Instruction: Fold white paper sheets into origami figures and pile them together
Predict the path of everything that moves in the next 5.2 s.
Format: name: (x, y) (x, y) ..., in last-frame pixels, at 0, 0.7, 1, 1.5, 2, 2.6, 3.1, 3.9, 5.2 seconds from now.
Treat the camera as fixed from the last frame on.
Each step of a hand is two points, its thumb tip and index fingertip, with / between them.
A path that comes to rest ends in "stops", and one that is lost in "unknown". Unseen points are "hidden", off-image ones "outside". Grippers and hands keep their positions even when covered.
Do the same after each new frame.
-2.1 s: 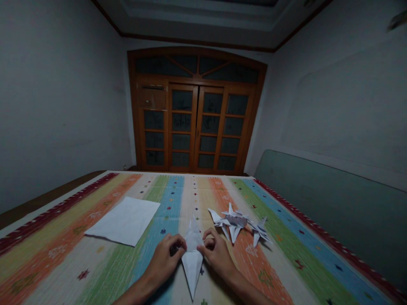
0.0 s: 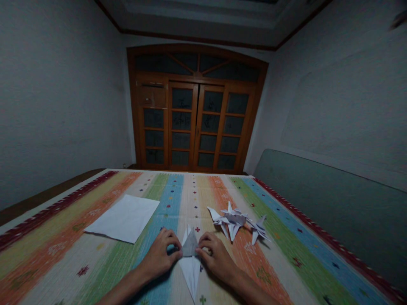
left hand: (181, 254)/(181, 255) (185, 262)/(190, 266) (185, 265)/(188, 262) (181, 266)/(184, 258) (183, 255)/(186, 253) (183, 252)/(186, 254) (181, 254)/(186, 257) (183, 260)/(186, 260) (178, 250)/(185, 251)
right hand: (197, 250)/(196, 256) (205, 253)/(193, 256) (196, 262)/(191, 253) (196, 261)/(194, 262) (198, 260)/(195, 262) (201, 262)/(200, 262) (204, 266)/(201, 264) (206, 254)/(201, 250) (206, 255)/(202, 258)

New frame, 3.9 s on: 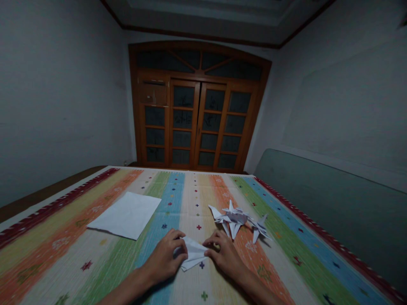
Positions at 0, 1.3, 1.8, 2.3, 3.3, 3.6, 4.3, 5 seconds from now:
left hand: (184, 257)/(187, 257) (180, 247)/(186, 248) (179, 246)/(186, 251) (186, 257)/(193, 258) (187, 250)/(192, 252) (187, 246)/(189, 249) (183, 251)/(182, 247) (185, 257)/(186, 255)
right hand: (207, 252)/(202, 247) (206, 252)/(203, 255) (206, 258)/(197, 260) (204, 259)/(196, 260) (202, 253)/(198, 256) (204, 250)/(199, 251) (202, 252)/(195, 250) (199, 259)/(196, 256)

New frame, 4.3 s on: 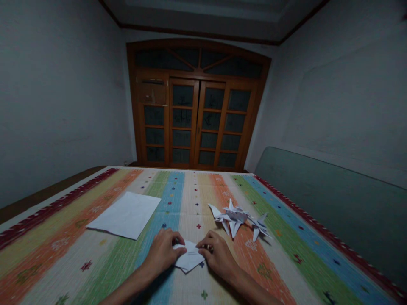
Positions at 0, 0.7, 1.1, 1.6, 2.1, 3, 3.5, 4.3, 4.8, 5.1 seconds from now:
partly folded white origami paper: (190, 256) (190, 256) (190, 254) (190, 251) (190, 245) (191, 247) (192, 251) stops
left hand: (183, 250)/(183, 246) (185, 255)/(187, 254) (185, 249)/(186, 254) (181, 249)/(182, 250) (177, 247)/(182, 247) (179, 249)/(184, 252) (182, 255)/(188, 259) (187, 264)/(187, 269) (186, 253)/(189, 256) (182, 269)/(183, 263)
right hand: (202, 251)/(196, 249) (200, 257)/(196, 254) (198, 254)/(195, 255) (200, 252)/(199, 253) (200, 238)/(197, 238) (204, 254)/(198, 249) (199, 256)/(196, 253) (198, 266)/(197, 266) (201, 259)/(199, 259) (202, 260)/(196, 256)

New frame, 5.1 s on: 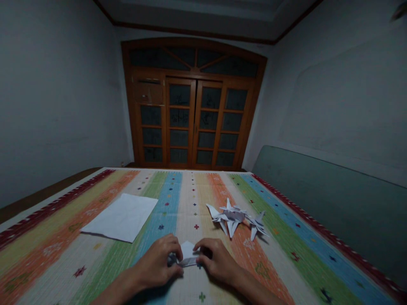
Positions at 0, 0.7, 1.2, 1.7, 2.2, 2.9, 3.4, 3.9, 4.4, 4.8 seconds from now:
left hand: (180, 271)/(181, 265) (180, 271)/(179, 271) (167, 259)/(176, 243) (170, 254)/(170, 252) (167, 252)/(168, 250) (186, 264)/(186, 268) (184, 257)/(186, 259) (181, 258)/(188, 235) (181, 258)/(189, 243) (184, 252)/(189, 246)
right hand: (200, 261)/(194, 257) (197, 268)/(196, 267) (197, 266)/(196, 266) (198, 263)/(195, 263) (198, 260)/(195, 261) (197, 263)/(194, 264) (201, 258)/(195, 258) (201, 258)/(195, 245) (201, 254)/(198, 251) (202, 255)/(197, 253)

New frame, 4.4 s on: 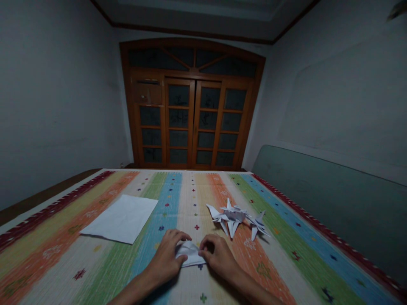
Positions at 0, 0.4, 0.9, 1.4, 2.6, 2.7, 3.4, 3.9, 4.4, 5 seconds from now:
partly folded white origami paper: (191, 253) (192, 255) (190, 258) (191, 257) (192, 258) (192, 259) (189, 259) (189, 245) (189, 249) (190, 252)
left hand: (182, 259)/(190, 244) (185, 252)/(190, 246) (183, 249)/(187, 256) (183, 256)/(189, 258) (185, 252)/(191, 254) (185, 256)/(192, 255) (185, 258)/(197, 251) (180, 238)/(172, 223) (190, 243)/(181, 242) (194, 247)/(188, 257)
right hand: (202, 254)/(199, 252) (202, 256)/(198, 254) (204, 265)/(196, 264) (203, 269)/(195, 265) (202, 255)/(195, 258) (201, 255)/(194, 258) (194, 263)/(187, 255) (191, 249)/(194, 239) (190, 243)/(195, 252) (190, 245)/(193, 257)

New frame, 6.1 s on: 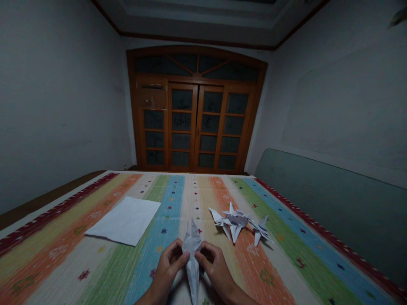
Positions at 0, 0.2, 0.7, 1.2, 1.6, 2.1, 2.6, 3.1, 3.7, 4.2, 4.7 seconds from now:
partly folded white origami paper: (193, 252) (192, 252) (192, 253) (193, 251) (195, 253) (194, 253) (192, 255) (191, 250) (195, 250) (193, 270) (190, 269)
left hand: (192, 251)/(189, 256) (193, 252)/(185, 258) (192, 248)/(183, 243) (197, 254)/(190, 247) (198, 255)/(189, 239) (191, 248)/(188, 241) (189, 246)/(183, 245) (190, 248)/(182, 237) (189, 249)/(187, 240) (185, 261)/(190, 261) (172, 262)/(178, 266)
right hand: (192, 252)/(196, 261) (192, 252)/(197, 261) (193, 250)/(196, 256) (193, 253)/(195, 256) (195, 249)/(190, 250) (197, 251)/(192, 250) (199, 250)/(193, 247) (199, 242)/(199, 241) (210, 234)/(216, 221) (201, 259)/(193, 258) (202, 272)/(193, 271)

